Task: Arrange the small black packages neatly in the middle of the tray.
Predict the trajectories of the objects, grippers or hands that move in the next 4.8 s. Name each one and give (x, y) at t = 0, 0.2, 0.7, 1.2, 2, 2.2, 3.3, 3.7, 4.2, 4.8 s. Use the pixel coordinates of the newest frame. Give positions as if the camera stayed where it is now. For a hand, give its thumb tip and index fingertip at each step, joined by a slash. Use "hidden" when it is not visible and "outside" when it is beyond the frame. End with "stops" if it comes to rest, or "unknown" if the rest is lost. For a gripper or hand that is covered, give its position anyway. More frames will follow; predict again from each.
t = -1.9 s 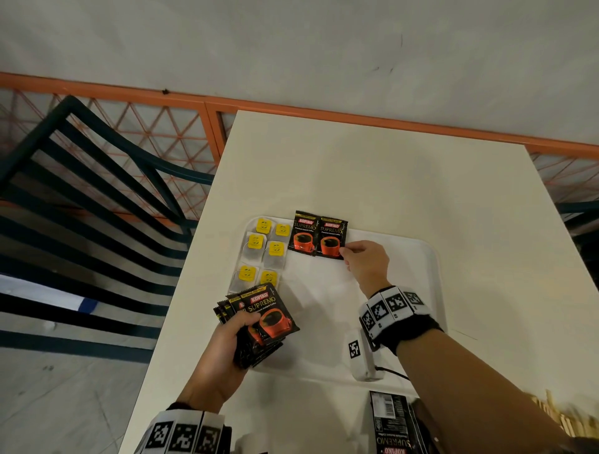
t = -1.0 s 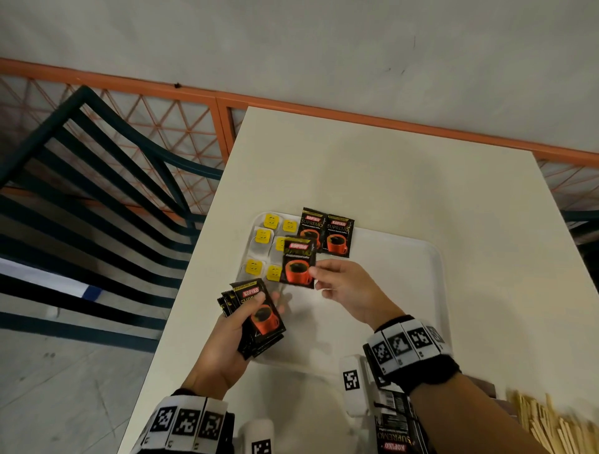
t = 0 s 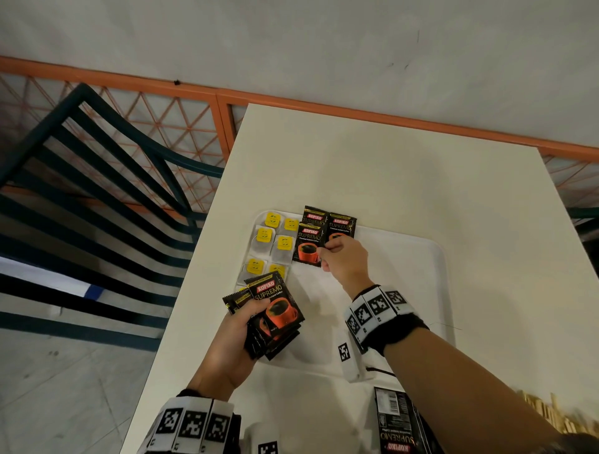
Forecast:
black coffee sachet: (276, 303) (280, 301) (292, 289) (343, 251) (339, 243) stops
black coffee sachet: hidden hidden hidden (285, 313) (291, 303) (287, 302) (306, 258) stops
black coffee sachet: hidden hidden hidden hidden hidden hidden (269, 318) (280, 309) (318, 276) (334, 269)
stack of black coffee sachets: (264, 318) (266, 318) (269, 320) (273, 320) (274, 320) (270, 321) (256, 323) (253, 320) (255, 320) (253, 326)
left hand: (269, 299)/(281, 289) (275, 298)/(280, 284) (273, 292)/(285, 287) (277, 303)/(281, 295) (283, 298)/(285, 289) (278, 296)/(282, 287) (261, 300)/(264, 291) (263, 298)/(266, 286) (268, 312)/(275, 302) (271, 309)/(273, 298)
right hand: (321, 249)/(325, 245) (325, 246)/(325, 246) (307, 298)/(302, 294) (351, 261)/(351, 260) (321, 270)/(320, 275) (302, 307)/(298, 307) (314, 268)/(320, 269) (291, 288)/(288, 300) (329, 293)/(321, 287) (344, 284)/(348, 283)

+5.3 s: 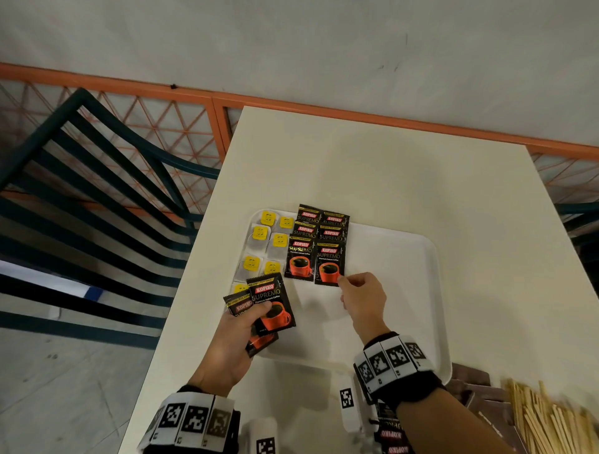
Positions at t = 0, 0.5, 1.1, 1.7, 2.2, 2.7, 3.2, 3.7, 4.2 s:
black coffee sachet: (271, 303) (278, 303) (332, 281) (328, 276) stops
stack of black coffee sachets: (252, 320) (255, 319) (284, 288) (299, 275) (298, 273) stops
stack of black coffee sachets: (391, 432) (391, 432) (391, 432) (391, 432) (391, 432) (391, 432) outside (393, 437) (383, 409)
left hand: (270, 302)/(268, 289) (276, 302)/(278, 292) (285, 290)/(286, 280) (292, 267)/(291, 259) (291, 265)/(285, 259) (340, 329)/(344, 320) outside/(394, 408) outside/(394, 415) (391, 424)/(388, 402)
right hand: (340, 274)/(346, 278) (290, 308)/(289, 304) (344, 290)/(340, 287) (341, 280)/(345, 278) (342, 281)/(344, 278) (386, 310)/(385, 308) outside/(404, 440) outside/(392, 428) (383, 429)/(376, 383)

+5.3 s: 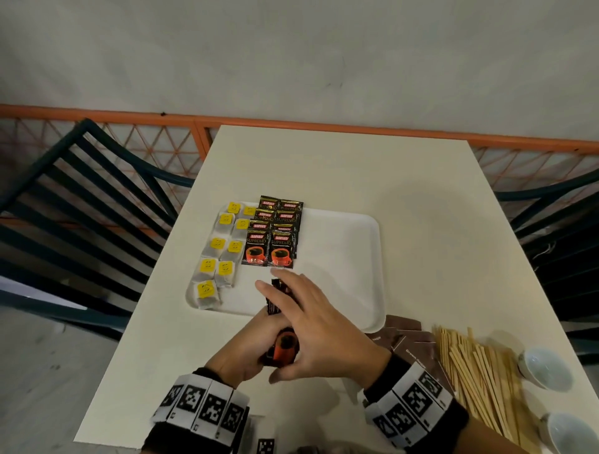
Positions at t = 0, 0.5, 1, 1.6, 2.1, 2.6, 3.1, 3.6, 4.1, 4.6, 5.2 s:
stack of black coffee sachets: (282, 328) (274, 329) (246, 300) (213, 288) (204, 286) (205, 287) (213, 284) (217, 288) (221, 289) (229, 286) (200, 289)
black coffee sachet: hidden hidden (215, 266) (194, 234) (214, 230) (215, 231) (203, 211) stops
black coffee sachet: hidden hidden hidden hidden (186, 258) (183, 257) (201, 255) (238, 247) (260, 248) (254, 236) (254, 236)
black coffee sachet: hidden hidden hidden hidden hidden hidden hidden (216, 281) (221, 281) (234, 274) (247, 266)
left hand: (313, 312)/(319, 299) (296, 314)/(303, 308) (253, 298)/(263, 284) (222, 277)/(231, 266) (206, 278)/(217, 267) (209, 279)/(215, 268) (224, 276)/(230, 263) (222, 284)/(231, 272) (226, 285)/(235, 274) (239, 282)/(242, 269) (203, 281)/(212, 272)
right hand: (268, 375)/(255, 280) (259, 357)/(248, 283) (246, 302)/(270, 252) (248, 285)/(249, 285) (260, 267)/(262, 264) (260, 264)/(263, 267) (233, 271)/(235, 275) (271, 270)/(269, 266) (288, 267)/(292, 263) (278, 258)/(277, 261) (259, 276)/(261, 275)

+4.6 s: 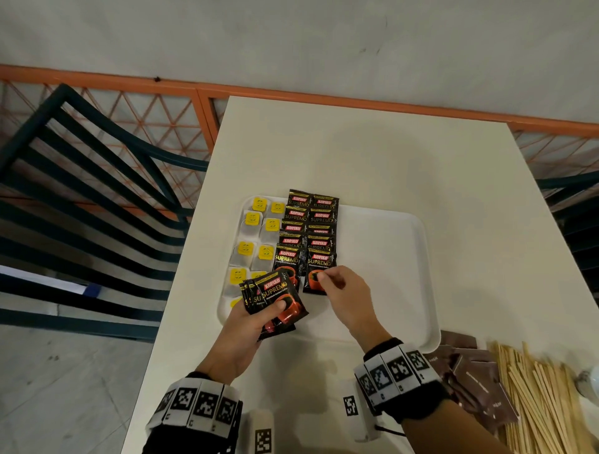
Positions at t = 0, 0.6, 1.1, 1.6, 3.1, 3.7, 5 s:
stack of black coffee sachets: (270, 305) (235, 308) (239, 310) (260, 310) (274, 311) (285, 309) (288, 311)
black coffee sachet: (281, 298) (289, 282) (286, 283) (286, 270) stops
black coffee sachet: hidden (242, 304) (249, 304) (284, 297) (320, 277) stops
black coffee sachet: hidden hidden hidden hidden (297, 303) (317, 311) (321, 315)
pile of brown sugar packets: (472, 376) (472, 376) (472, 376) (472, 376) (472, 376) (472, 376) (464, 412)
left hand: (285, 304)/(285, 286) (240, 302)/(250, 290) (248, 306)/(249, 288) (282, 301)/(282, 287) (288, 301)/(292, 298) (288, 309)/(283, 296) (433, 434)/(440, 378)
right hand: (322, 271)/(321, 274) (302, 291)/(302, 289) (297, 290)/(300, 288) (292, 299)/(292, 295) (305, 305)/(306, 301) (328, 314)/(332, 311) (448, 436)/(459, 365)

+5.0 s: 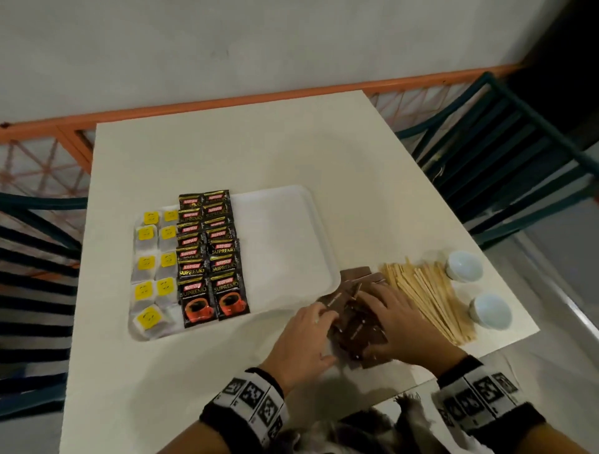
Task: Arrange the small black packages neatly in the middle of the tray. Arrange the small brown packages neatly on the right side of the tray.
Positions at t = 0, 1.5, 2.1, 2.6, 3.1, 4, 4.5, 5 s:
bunch of brown sugar packets: (354, 314) (328, 284) (308, 271) (288, 309) (290, 315) (308, 303) (271, 324) (231, 364)
pile of brown sugar packets: (360, 323) (399, 330) (399, 330) (399, 330) (371, 328) (370, 336) (370, 336) (356, 332)
brown sugar packet: hidden hidden hidden hidden hidden hidden (287, 321) (246, 357)
left hand: (342, 350)/(340, 306) (325, 286)/(306, 257) (292, 245)/(324, 251) (292, 297)/(289, 275) (290, 295)/(293, 285) (317, 283)/(321, 267) (284, 315)/(276, 286) (241, 352)/(240, 321)
right hand: (358, 349)/(356, 291) (323, 270)/(314, 266) (303, 279)/(298, 249) (342, 302)/(329, 264) (355, 304)/(350, 283) (307, 270)/(297, 262) (335, 311)/(329, 299) (350, 346)/(337, 301)

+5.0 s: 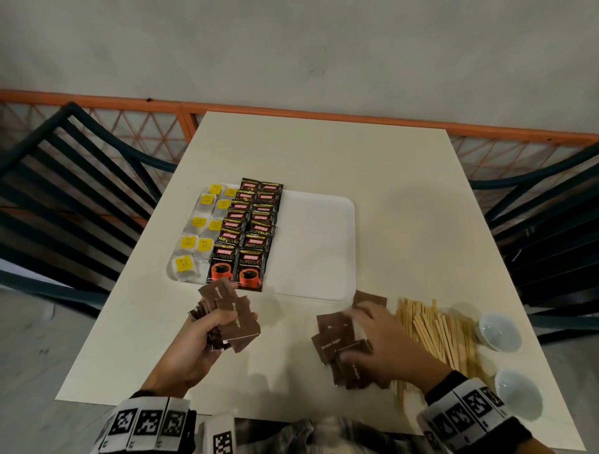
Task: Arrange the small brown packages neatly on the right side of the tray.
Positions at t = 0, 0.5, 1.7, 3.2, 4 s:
bunch of brown sugar packets: (225, 318) (209, 281) (208, 239) (220, 225) (226, 220)
pile of brown sugar packets: (349, 346) (357, 357) stops
brown sugar packet: (239, 318) (220, 284) (292, 215) (294, 193) (285, 178)
brown sugar packet: hidden hidden (224, 242) (234, 226) (240, 218)
left hand: (236, 311)/(246, 288) (222, 282)/(234, 255) (221, 237)/(222, 214) (229, 221)/(231, 204) (233, 213)/(237, 201)
right hand: (336, 354)/(343, 312) (319, 304)/(322, 291) (299, 221)/(298, 214) (306, 191)/(311, 185) (251, 195)/(256, 201)

